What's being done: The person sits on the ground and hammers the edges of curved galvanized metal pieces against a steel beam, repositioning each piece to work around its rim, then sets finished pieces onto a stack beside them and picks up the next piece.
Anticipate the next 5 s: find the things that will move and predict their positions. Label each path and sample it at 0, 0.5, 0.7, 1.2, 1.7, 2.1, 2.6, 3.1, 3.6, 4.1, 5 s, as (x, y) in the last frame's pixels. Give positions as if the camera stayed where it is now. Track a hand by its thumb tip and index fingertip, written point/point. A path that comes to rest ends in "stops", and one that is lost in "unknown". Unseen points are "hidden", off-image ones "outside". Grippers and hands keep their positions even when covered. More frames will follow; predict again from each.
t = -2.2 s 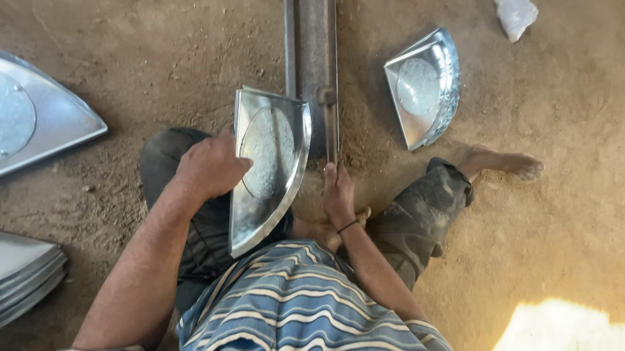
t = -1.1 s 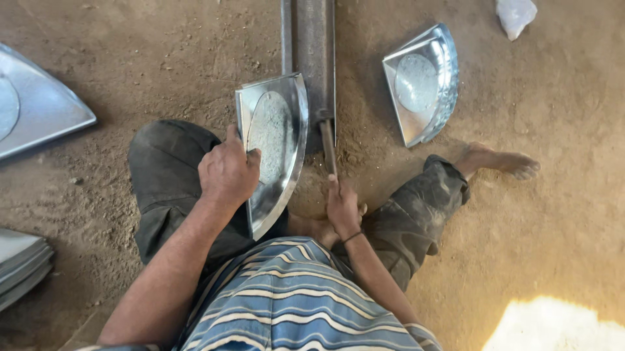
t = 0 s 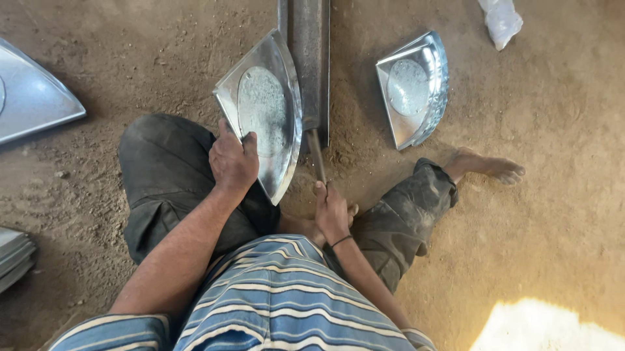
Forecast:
wooden-handled hammer: (316, 158) (322, 157) (317, 161) (321, 160) (317, 159) (322, 166) (308, 182) (326, 198) (346, 203) (321, 197) (338, 181)
quarter-circle galvanized metal piece: (262, 112) (262, 105) (262, 100) (264, 92) (264, 81) (261, 84) (260, 77) (233, 84) (227, 105) (205, 95) (210, 123)
left hand: (254, 133)/(237, 125) (257, 128)/(230, 119) (255, 128)/(239, 118) (261, 119)/(249, 110) (260, 111)/(245, 106) (255, 105)/(237, 101) (258, 105)/(241, 98) (217, 105)/(216, 102) (221, 130)/(228, 139) (192, 126)/(201, 134) (175, 90)/(175, 96)
right hand: (323, 181)/(323, 188) (323, 187)/(321, 195) (321, 186)/(323, 194) (323, 188)/(323, 196) (322, 189)/(323, 199) (322, 196)/(324, 204) (313, 206)/(316, 217) (315, 225)/(315, 235) (332, 216)/(332, 223) (292, 216)/(297, 219) (317, 181)/(320, 186)

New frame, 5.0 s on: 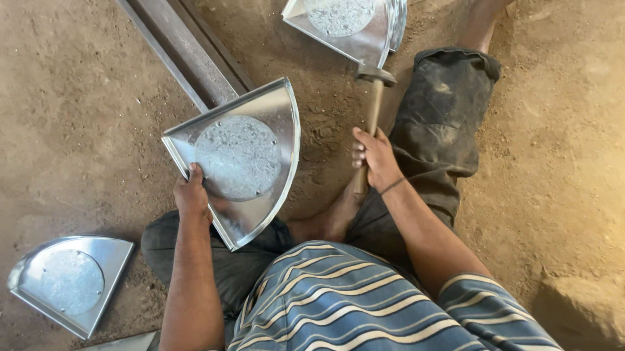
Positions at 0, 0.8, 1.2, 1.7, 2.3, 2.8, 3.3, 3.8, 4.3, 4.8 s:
wooden-handled hammer: (373, 117) (330, 144) (328, 147) (338, 144) (341, 150) (330, 161) (351, 149) (368, 143) (375, 142) (379, 157)
quarter-circle galvanized metal piece: (237, 159) (233, 156) (225, 147) (227, 150) (230, 147) (236, 143) (118, 180) (109, 262) (107, 254) (115, 245)
left hand: (193, 159)/(201, 161) (190, 158)/(195, 168) (183, 153)/(189, 160) (183, 157)/(191, 159) (190, 164)/(199, 167) (201, 164)/(204, 161) (135, 219)/(138, 205) (129, 286)/(134, 274) (130, 274)/(136, 274) (192, 200)/(183, 193)
right hand: (353, 134)/(360, 135) (323, 158)/(330, 158) (315, 163)/(322, 163) (321, 164)/(328, 167) (325, 172)/(332, 174) (324, 183)/(331, 185) (346, 158)/(351, 164) (363, 154)/(364, 156) (375, 152)/(378, 156) (380, 174)/(386, 172)

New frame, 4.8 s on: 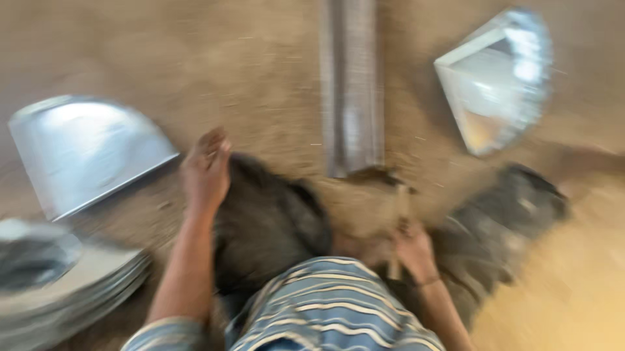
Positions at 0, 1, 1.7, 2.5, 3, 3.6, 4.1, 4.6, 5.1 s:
wooden-handled hammer: (402, 214) (374, 229) (385, 217) (396, 204) (423, 180) (391, 182) (388, 173) (378, 165) (396, 157)
quarter-circle galvanized metal piece: (490, 86) (476, 105) (390, 154) (352, 107) (317, 64) (301, 86) (302, 79) (286, 75) (323, 79)
left hand: (225, 147)/(219, 134) (253, 160)/(238, 146) (339, 122)/(337, 112) (323, 80)/(311, 47) (314, 65)/(288, 34) (317, 106)/(301, 97) (325, 106)/(308, 95) (328, 102)/(282, 71) (341, 116)/(332, 118)
right hand: (389, 228)/(394, 229) (423, 154)/(427, 158) (395, 225)/(396, 226) (383, 228)/(400, 210) (399, 226)/(407, 219) (387, 216)/(396, 214) (389, 202)/(389, 210) (360, 168)/(368, 168) (395, 192)/(393, 206)

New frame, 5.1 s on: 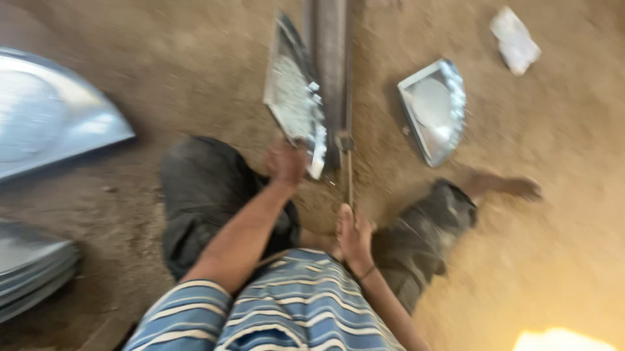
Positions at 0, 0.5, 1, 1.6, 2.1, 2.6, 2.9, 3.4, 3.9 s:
wooden-handled hammer: (347, 177) (352, 176) (341, 165) (340, 163) (328, 163) (344, 165) (333, 166) (343, 187) (333, 173)
quarter-circle galvanized metal piece: (294, 98) (292, 100) (292, 112) (290, 123) (290, 134) (290, 143) (291, 143) (293, 145) (291, 152)
left hand: (302, 134)/(292, 134) (299, 143)/(294, 136) (293, 153)/(285, 146) (289, 160)/(275, 151) (287, 169)/(267, 156) (286, 180)/(270, 165) (287, 180)/(273, 164) (291, 184)/(278, 169) (283, 185)/(269, 171)
right hand: (344, 209)/(341, 222) (347, 200)/(343, 206) (344, 194)/(341, 209) (335, 185)/(336, 190) (328, 183)/(334, 191) (341, 195)/(335, 212) (336, 197)/(332, 212) (342, 206)/(341, 212) (336, 201)/(335, 219)

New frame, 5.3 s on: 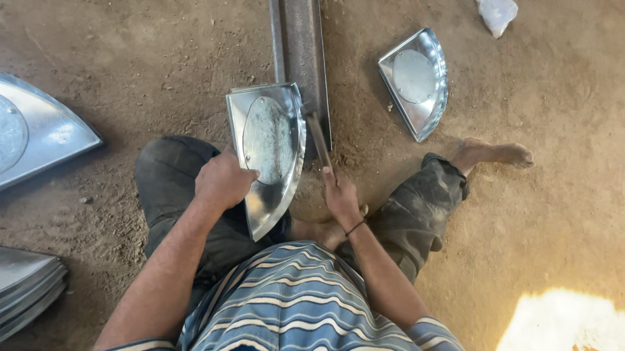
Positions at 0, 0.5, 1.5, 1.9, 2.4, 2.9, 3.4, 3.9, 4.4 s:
quarter-circle galvanized metal piece: (268, 148) (267, 151) (261, 169) (264, 171) (270, 167) (272, 161) (273, 156) (272, 145) (269, 137)
left hand: (254, 175)/(237, 150) (252, 172)/(236, 147) (241, 189)/(230, 168) (253, 183)/(239, 174) (260, 181)/(246, 174) (262, 179)/(243, 156) (265, 174)/(247, 158) (265, 171)/(241, 153) (265, 170)/(242, 153)
right hand: (327, 171)/(324, 189) (331, 163)/(330, 173) (324, 167)/(324, 178) (319, 169)/(319, 184) (327, 164)/(324, 178) (326, 170)/(323, 186) (325, 173)/(325, 187) stops

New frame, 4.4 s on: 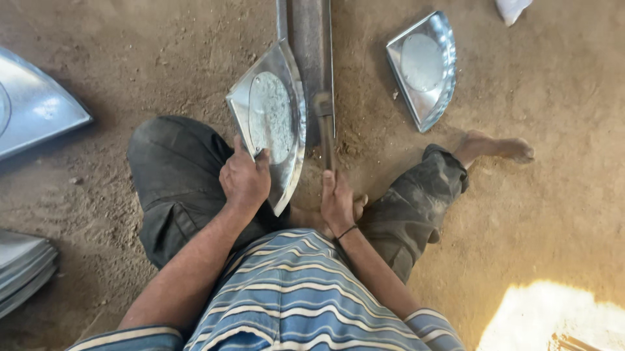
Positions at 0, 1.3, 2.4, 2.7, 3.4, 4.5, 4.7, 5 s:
wooden-handled hammer: (326, 141) (325, 143) (323, 146) (320, 153) (314, 160) (311, 168) (321, 154) (323, 146)
quarter-circle galvanized metal piece: (270, 119) (267, 108) (264, 91) (265, 82) (261, 83) (261, 95) (260, 106) (262, 110)
left hand: (265, 154)/(241, 135) (269, 142)/(244, 131) (271, 121)/(244, 114) (269, 118)/(264, 118) (271, 109)/(262, 111) (270, 130)/(255, 120) (266, 134)/(233, 120) (267, 139)/(238, 121)
right hand: (328, 166)/(326, 178) (327, 169)/(328, 184) (329, 175)/(326, 187) (326, 182)/(327, 189) (319, 193)/(321, 203) (315, 190)/(318, 201) (321, 181)/(320, 191) (323, 175)/(320, 188)

